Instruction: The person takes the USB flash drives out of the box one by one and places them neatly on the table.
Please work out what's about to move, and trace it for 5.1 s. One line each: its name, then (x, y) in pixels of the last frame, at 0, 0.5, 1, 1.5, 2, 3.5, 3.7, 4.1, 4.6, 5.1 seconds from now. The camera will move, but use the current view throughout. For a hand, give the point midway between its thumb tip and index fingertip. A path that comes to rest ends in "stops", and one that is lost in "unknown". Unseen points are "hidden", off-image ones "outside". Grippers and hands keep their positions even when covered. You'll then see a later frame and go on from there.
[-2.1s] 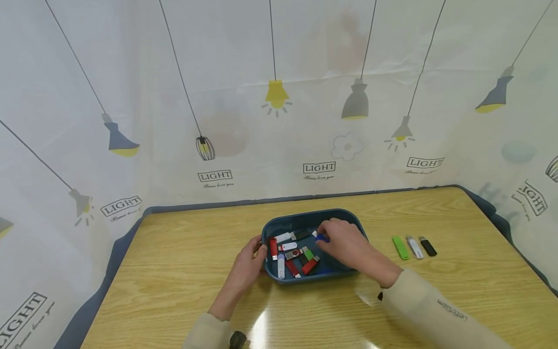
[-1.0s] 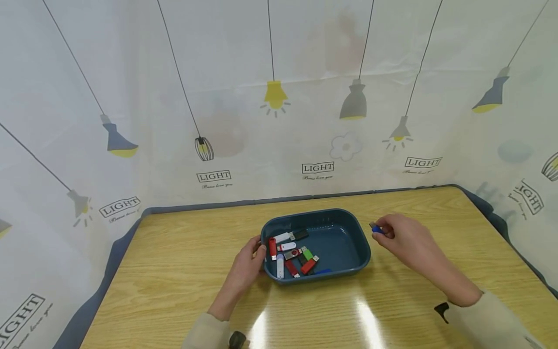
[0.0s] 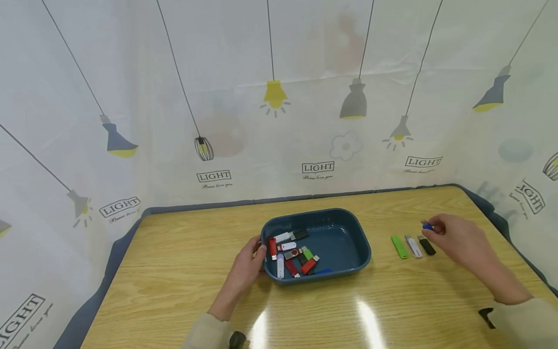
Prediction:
blue USB flash drive: (428, 226) (438, 230) (442, 234) (439, 238) (438, 239) (440, 244) stops
right hand: (418, 229) (431, 230) (435, 235) (432, 238) (431, 238) (355, 225) (337, 235) (321, 251) (310, 258) (321, 248)

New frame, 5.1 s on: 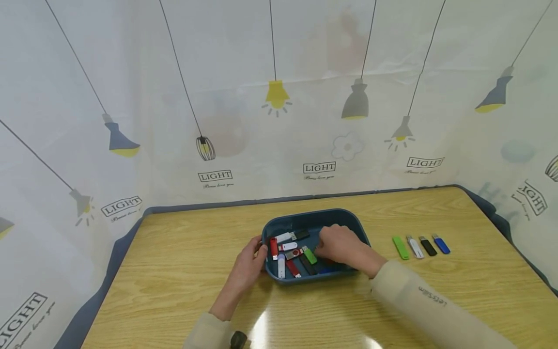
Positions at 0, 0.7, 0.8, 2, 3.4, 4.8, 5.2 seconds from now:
red USB flash drive: (317, 259) (326, 243) (326, 243) (344, 230) (425, 225) (455, 237) hidden
right hand: (322, 249) (327, 244) (329, 244) (336, 231) (413, 226) (444, 232) unknown

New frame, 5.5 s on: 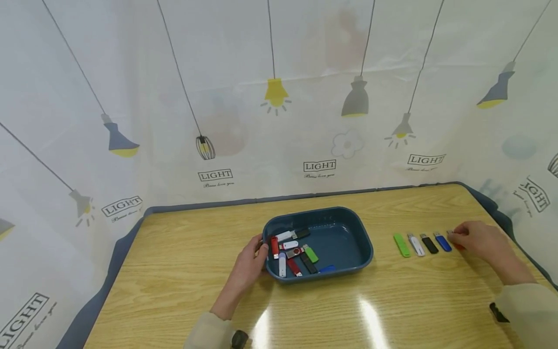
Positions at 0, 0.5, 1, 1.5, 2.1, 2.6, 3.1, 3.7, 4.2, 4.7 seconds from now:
blue USB flash drive: (327, 269) (327, 269) (327, 269) (327, 269) (324, 269) (321, 263) (323, 258) (326, 255) (325, 254) (326, 249)

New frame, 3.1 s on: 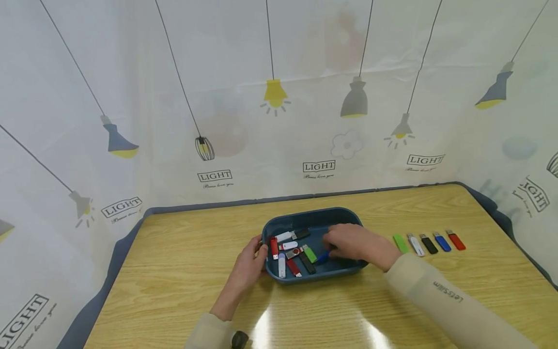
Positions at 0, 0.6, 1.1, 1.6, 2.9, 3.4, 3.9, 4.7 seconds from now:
blue USB flash drive: (323, 259) (326, 255) (325, 255) (326, 250) (381, 243) (416, 258) (416, 266) (414, 269)
right hand: (329, 250) (322, 245) (321, 252) (322, 248) (373, 242) (405, 257) (406, 263) (407, 266)

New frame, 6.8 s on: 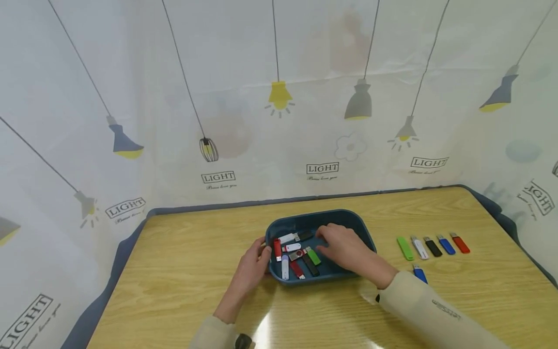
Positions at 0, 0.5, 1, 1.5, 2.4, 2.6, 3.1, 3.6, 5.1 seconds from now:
green USB flash drive: (313, 256) (312, 255) (318, 251) (318, 250) (330, 242) (335, 240) (348, 239) (372, 235) (435, 258)
right hand: (316, 241) (316, 252) (320, 249) (317, 249) (326, 241) (330, 239) (343, 239) (365, 237) (425, 256)

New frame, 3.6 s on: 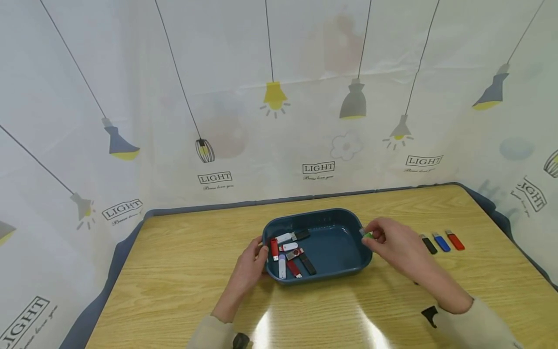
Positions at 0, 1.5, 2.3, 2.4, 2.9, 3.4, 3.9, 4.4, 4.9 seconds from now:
green USB flash drive: (367, 234) (430, 255) (430, 267) (430, 267) (431, 268) (431, 270) stops
right hand: (361, 235) (420, 253) (421, 263) (421, 263) (421, 266) (421, 266) (418, 246) (379, 233) (326, 236)

